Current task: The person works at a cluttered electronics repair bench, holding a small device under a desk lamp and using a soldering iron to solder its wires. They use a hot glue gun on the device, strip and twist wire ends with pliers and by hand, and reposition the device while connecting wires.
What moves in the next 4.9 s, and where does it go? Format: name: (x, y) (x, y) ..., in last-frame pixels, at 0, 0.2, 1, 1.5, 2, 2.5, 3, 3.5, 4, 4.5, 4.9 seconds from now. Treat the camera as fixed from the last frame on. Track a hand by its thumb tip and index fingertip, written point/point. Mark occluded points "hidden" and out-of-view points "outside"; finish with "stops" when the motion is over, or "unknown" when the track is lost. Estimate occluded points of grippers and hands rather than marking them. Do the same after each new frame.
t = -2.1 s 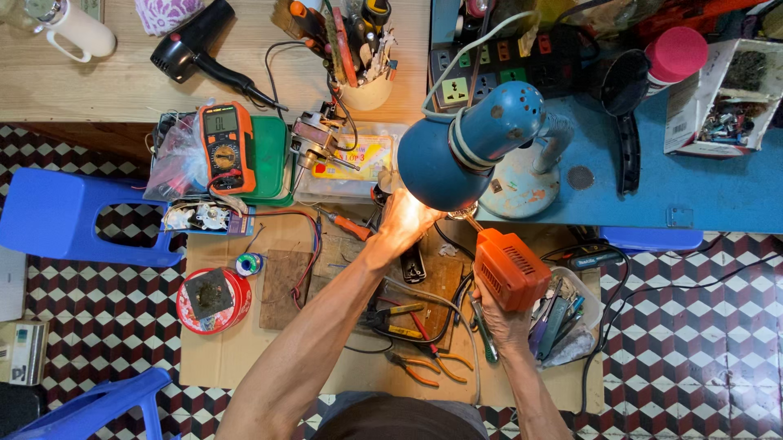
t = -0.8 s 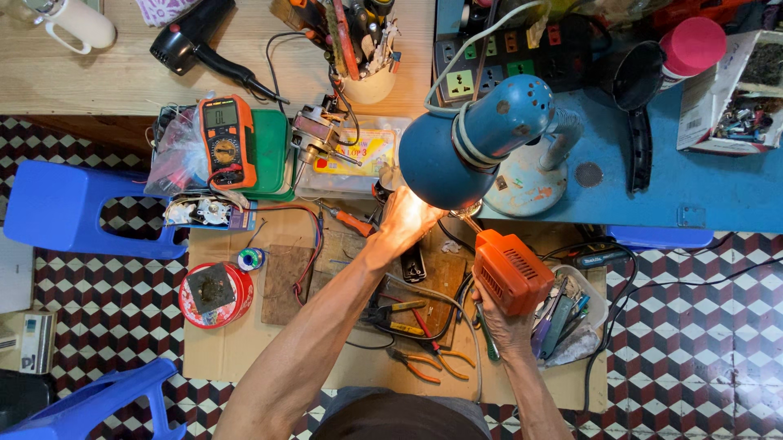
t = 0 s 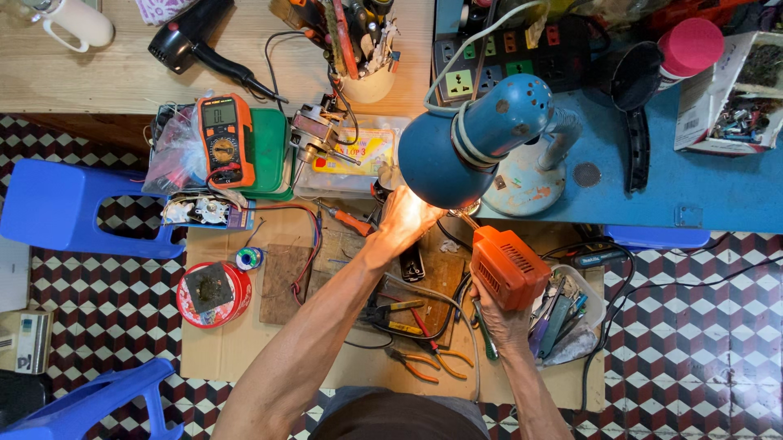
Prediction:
orange soldering gun: (509, 268) (508, 267) (509, 268) (510, 267) (511, 266) (511, 266) (539, 317) (558, 321) (577, 304) stops
left hand: (449, 200)/(442, 193) (449, 199)/(439, 195) (448, 197)/(443, 182) (452, 195)/(448, 185) (452, 198)/(448, 188) (451, 200)/(446, 184) (447, 200)/(442, 188) (438, 219)/(437, 210) (430, 227)/(428, 221) (426, 230)/(422, 220) (424, 219)/(422, 213)
right hand: (472, 281)/(486, 263) (472, 280)/(486, 263) (471, 281)/(485, 263) (473, 277)/(487, 261) (472, 277)/(484, 265) (477, 273)/(487, 264) (521, 327)/(542, 318) (567, 344)/(596, 327) (574, 329)/(610, 310) (539, 307)/(558, 291) (445, 225)/(441, 213)

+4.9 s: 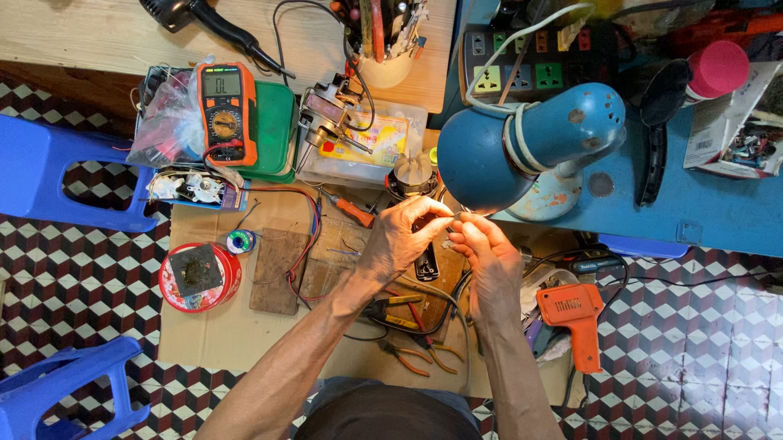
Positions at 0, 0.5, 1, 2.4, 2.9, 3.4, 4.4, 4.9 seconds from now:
left hand: (447, 219)/(445, 213) (448, 211)/(446, 208) (430, 202)/(428, 180) outside outside (316, 306)/(312, 287) (448, 366)/(444, 348) (480, 364)/(479, 348)
right hand: (468, 226)/(461, 213) (460, 219)/(458, 203) (496, 273)/(496, 259) (471, 331)/(472, 322) (453, 332)/(454, 322) (469, 359)/(468, 347) (505, 339)/(497, 339) (533, 365)/(524, 364)

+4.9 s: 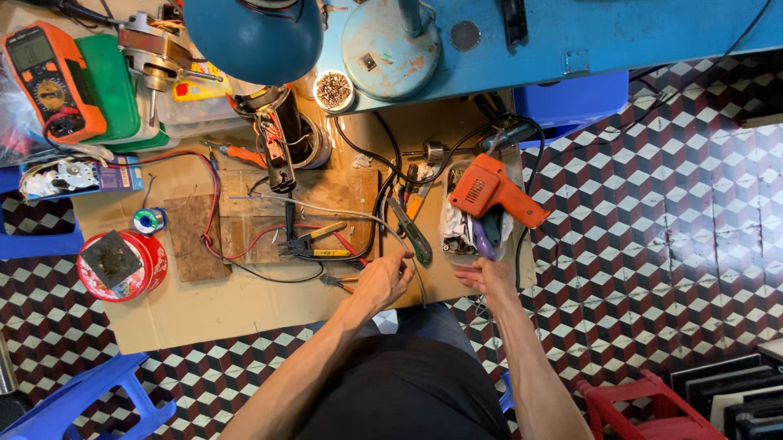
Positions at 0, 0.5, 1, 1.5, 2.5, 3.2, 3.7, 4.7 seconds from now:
orange soldering gun: (489, 191) (489, 191) (489, 191) (489, 191) (489, 191) (490, 183) (504, 193) (414, 144)
short thin wire piece: hidden hidden hidden (440, 278) (413, 271) (270, 188) (287, 181) (282, 180)
left hand: (410, 269)/(409, 255) (411, 269)/(410, 255) (400, 280)/(397, 266) (426, 273)/(433, 259) (380, 268)/(373, 256) (270, 198)/(283, 194) (291, 196)/(298, 184) (283, 196)/(287, 188)
right hand: (474, 257)/(469, 260) (477, 231)/(477, 234) (475, 241)/(481, 247) (462, 243)/(460, 246) (414, 280)/(424, 282) (501, 212)/(516, 166) (507, 220)/(520, 185) (372, 177)/(378, 171)

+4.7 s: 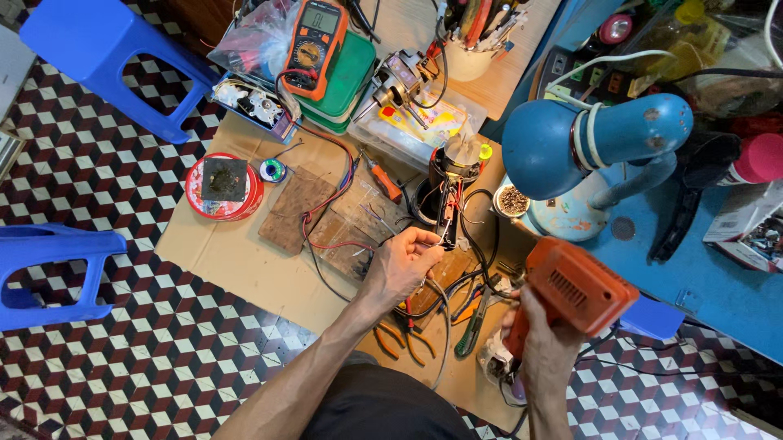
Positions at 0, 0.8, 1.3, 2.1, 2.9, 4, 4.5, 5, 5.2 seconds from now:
orange soldering gun: (573, 291) (552, 266) (554, 292) (534, 283) (531, 280) stops
left hand: (439, 251)/(436, 242) (439, 254)/(437, 246) (440, 252)/(439, 244) (438, 244)/(437, 241) (440, 241)/(438, 240) stops
right hand: (525, 291)/(525, 287) (515, 277)/(533, 266) (511, 301)/(511, 287) (493, 294)/(492, 289) (491, 291)/(489, 287) (489, 287)/(489, 280) stops

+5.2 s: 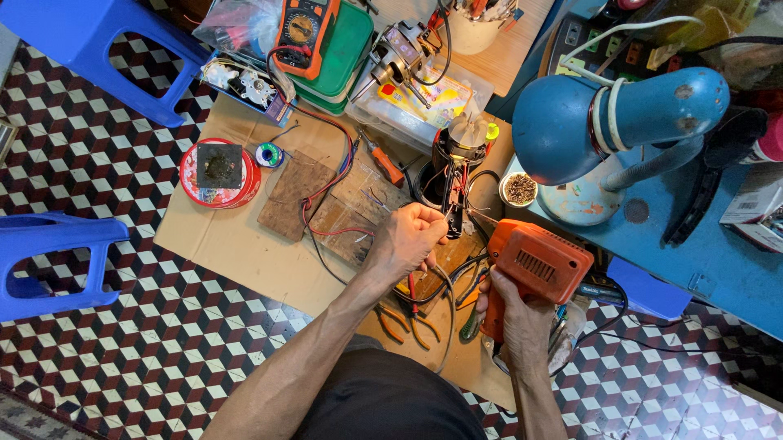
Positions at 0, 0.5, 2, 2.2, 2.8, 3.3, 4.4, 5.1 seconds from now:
orange soldering gun: (537, 263) (537, 262) (539, 263) (540, 263) (544, 269) (569, 356) (559, 324) (564, 329)
left hand: (444, 223)/(441, 223) (445, 222)/(440, 222) (448, 220)/(442, 221) (448, 220)/(443, 220) (448, 219)/(443, 220) (449, 218)/(443, 220) (451, 221)/(447, 215) (455, 224)/(446, 204)
right hand: (496, 275)/(495, 268) (495, 275)/(495, 266) (498, 275)/(497, 268) (499, 275)/(498, 268) (502, 277)/(500, 270) (554, 366)/(575, 368) (548, 342)/(583, 340) (487, 264)/(463, 273)

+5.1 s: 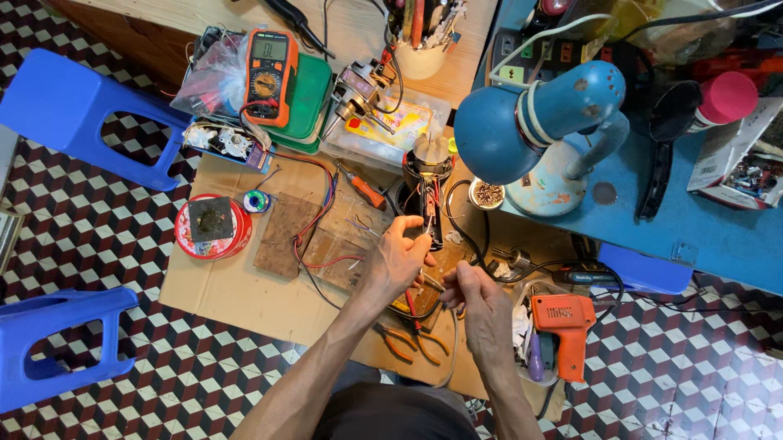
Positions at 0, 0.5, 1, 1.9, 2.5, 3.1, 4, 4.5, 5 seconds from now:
short thin wire piece: (429, 227) (422, 281) (431, 283) hidden hidden hidden hidden hidden hidden
left hand: (428, 236)/(420, 219) (415, 285)/(417, 278) (380, 202)/(382, 191) (424, 209)/(429, 200) (418, 212)/(432, 210) (420, 211)/(432, 205) (404, 203)/(409, 201) (411, 221)/(411, 217) (412, 233)/(412, 229)
right hand: (466, 267)/(447, 281) (425, 305)/(424, 295) (422, 285)/(428, 287) (428, 217)/(441, 215) (432, 216)/(439, 215) (434, 219)/(442, 215) (426, 217)/(441, 209) (425, 210)/(435, 203) (433, 211)/(439, 207)

